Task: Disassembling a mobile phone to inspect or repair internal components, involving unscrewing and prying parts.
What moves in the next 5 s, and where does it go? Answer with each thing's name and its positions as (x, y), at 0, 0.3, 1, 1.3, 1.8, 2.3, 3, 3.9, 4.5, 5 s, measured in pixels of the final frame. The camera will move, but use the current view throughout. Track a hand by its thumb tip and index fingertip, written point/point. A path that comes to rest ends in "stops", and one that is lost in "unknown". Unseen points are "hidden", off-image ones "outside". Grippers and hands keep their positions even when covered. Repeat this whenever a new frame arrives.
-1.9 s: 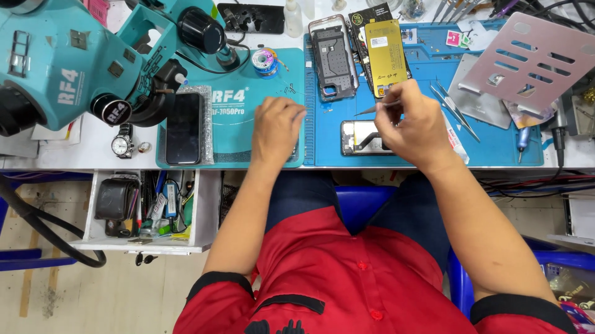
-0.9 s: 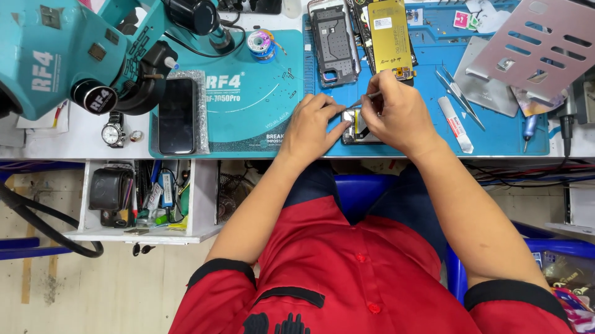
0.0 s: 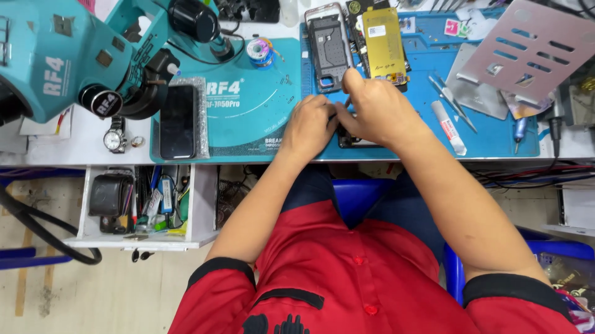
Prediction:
black smartphone with back cover removed: (370, 135) (375, 134) (371, 133) (371, 134) (381, 130) (381, 130) (381, 130) (381, 130) (388, 131) (373, 102)
precision screwdriver with red cap: (348, 102) (348, 102) (350, 102) (355, 102) (457, 98) (474, 115) (471, 118) (476, 116) (453, 116) (450, 113)
left hand: (336, 118)/(335, 117) (338, 117)/(332, 121) (340, 123)/(339, 111) (341, 120)/(340, 112) (339, 116)/(338, 115) (330, 112)/(334, 117) (340, 106)/(335, 109) (298, 92)/(293, 91) (376, 151)/(379, 113) (385, 116)/(370, 99)
right hand: (341, 105)/(350, 91) (342, 107)/(348, 95) (350, 98)/(354, 93) (357, 97)/(361, 89) (453, 94)/(471, 93) (470, 114)/(486, 114) (467, 116)/(483, 117) (477, 116)/(482, 125) (450, 136)/(454, 139) (447, 135)/(459, 135)

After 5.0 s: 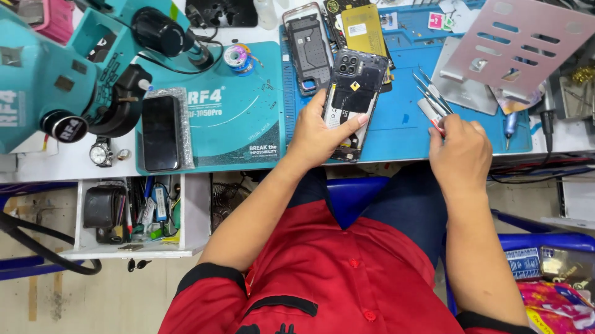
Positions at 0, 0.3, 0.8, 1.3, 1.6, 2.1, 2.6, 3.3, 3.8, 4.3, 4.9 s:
black smartphone with back cover removed: (352, 104) (342, 103) (353, 106) (355, 113) (359, 115) (376, 111) (377, 121) (376, 116) (363, 124) (359, 131) (370, 131)
precision screwdriver with red cap: (435, 109) (434, 105) (454, 111) stops
left hand: (362, 118)/(348, 101) (347, 111)/(350, 98) (362, 110)/(359, 106) (370, 117)/(357, 109) (375, 123)/(361, 112) (374, 111)/(369, 72) (383, 128)/(369, 63) (369, 115)/(367, 70) (354, 114)/(356, 95) (353, 118)/(359, 98) (383, 140)/(369, 128)
right hand: (434, 132)/(445, 132) (443, 129)/(447, 132) (387, 124)/(389, 113) (376, 130)/(379, 106) (383, 132)/(391, 102) (364, 146)/(396, 90) (372, 162)/(384, 106) (356, 157)/(402, 97) (374, 142)/(387, 110) (369, 150)/(374, 126) (384, 130)/(402, 130)

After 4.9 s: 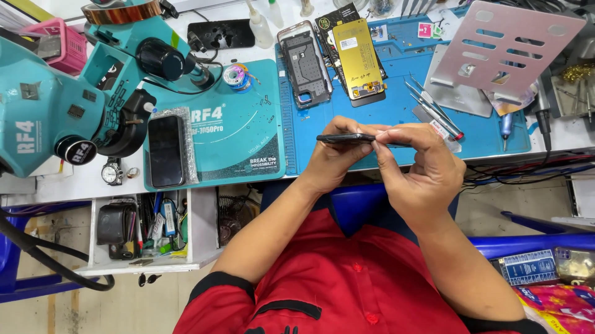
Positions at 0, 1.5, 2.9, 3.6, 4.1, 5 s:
black smartphone with back cover removed: (363, 139) (338, 136) (327, 107) (325, 101) stops
flat metal pry tool with red and white label: (437, 128) (433, 126) (453, 113) (427, 105) (427, 109) (419, 124)
left hand: (375, 147)/(361, 137) (337, 121)/(301, 92) (323, 110)/(322, 97) (347, 94)/(319, 79) (351, 90)/(319, 74) (354, 94)/(310, 76)
right hand: (373, 138)/(390, 137) (417, 137)/(417, 132) (440, 115)/(442, 112) (386, 120)/(408, 106) (384, 120)/(405, 109) (376, 121)/(392, 119)

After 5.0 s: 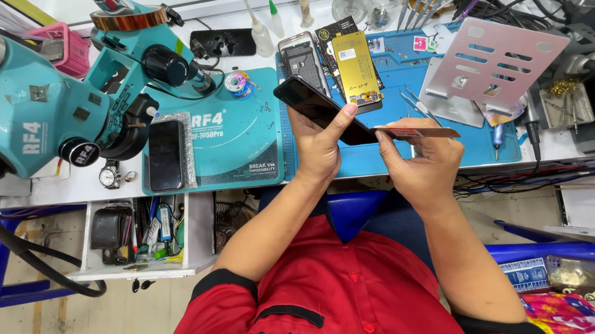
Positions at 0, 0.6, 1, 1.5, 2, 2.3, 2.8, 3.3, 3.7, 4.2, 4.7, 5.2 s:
black smartphone with back cover removed: (324, 110) (320, 119) (312, 122) (307, 121) (321, 126) (312, 129) (306, 128) (302, 128) (298, 128) (278, 133) (338, 157) (367, 105)
flat metal pry tool with red and white label: (416, 133) (399, 144) (393, 138) (406, 122) (419, 125) stops
small SIM card tray: hidden hidden hidden hidden hidden hidden (340, 135) (337, 131) (335, 131) (318, 80) (306, 94) (306, 94)
left hand: (354, 103)/(312, 85) (321, 112)/(300, 107) (314, 114)/(292, 108) (308, 116)/(287, 107) (328, 123)/(307, 110) (319, 127)/(305, 117) (312, 128)/(284, 118) (318, 121)/(283, 115) (312, 124)/(285, 114) (298, 130)/(272, 117) (327, 143)/(344, 140) (345, 132)/(355, 113)
right hand: (375, 129)/(391, 128) (392, 132)/(389, 135) (410, 149)/(412, 148) (415, 133)/(424, 136) (399, 133)/(400, 129) (352, 152)/(344, 152) (347, 137)/(342, 140) (347, 124)/(343, 131) (347, 119)/(345, 125) (316, 82)/(319, 85) (351, 119)/(345, 118) (387, 138)/(397, 133)

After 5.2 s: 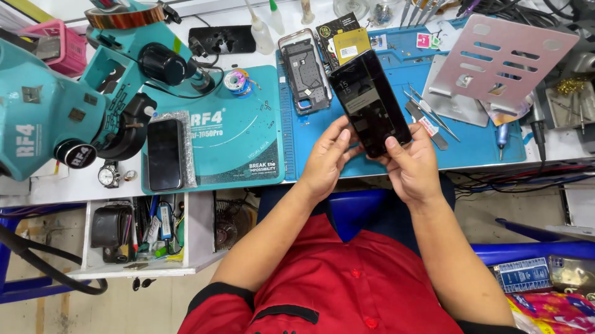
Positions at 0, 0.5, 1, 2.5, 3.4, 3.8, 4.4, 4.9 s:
black smartphone with back cover removed: (370, 104) (342, 102) (338, 106) (362, 120) (360, 124) (332, 155) (346, 146) (348, 143)
left hand: (347, 132)/(357, 113) (320, 131)/(323, 115) (315, 125)/(319, 111) (339, 130)/(351, 109) (340, 129)/(353, 108) (319, 192)/(338, 97) (361, 120)/(333, 94) (368, 116)/(336, 90)
right hand: (391, 138)/(400, 132) (403, 135)/(414, 135) (429, 134)/(439, 130) (385, 137)/(392, 106) (380, 144)/(383, 132) (353, 176)/(343, 174) (370, 153)/(370, 131) (372, 148)/(371, 124)

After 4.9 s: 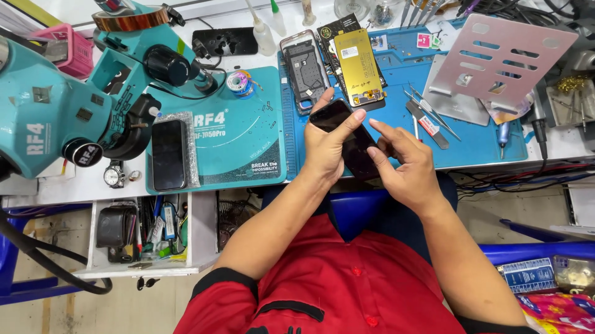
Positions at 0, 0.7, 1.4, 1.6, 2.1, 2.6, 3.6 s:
left hand: (368, 114)/(336, 89) (367, 114)/(335, 91) (360, 108)/(331, 93) (359, 109)/(330, 94) (361, 110)/(333, 94) (359, 110)/(337, 96) (348, 138)/(353, 110)
right hand: (372, 145)/(371, 122) (370, 146)/(367, 125) (373, 145)/(367, 125) (371, 146)/(367, 127) (371, 148)/(367, 127) (377, 148)/(373, 127) (435, 141)/(436, 136)

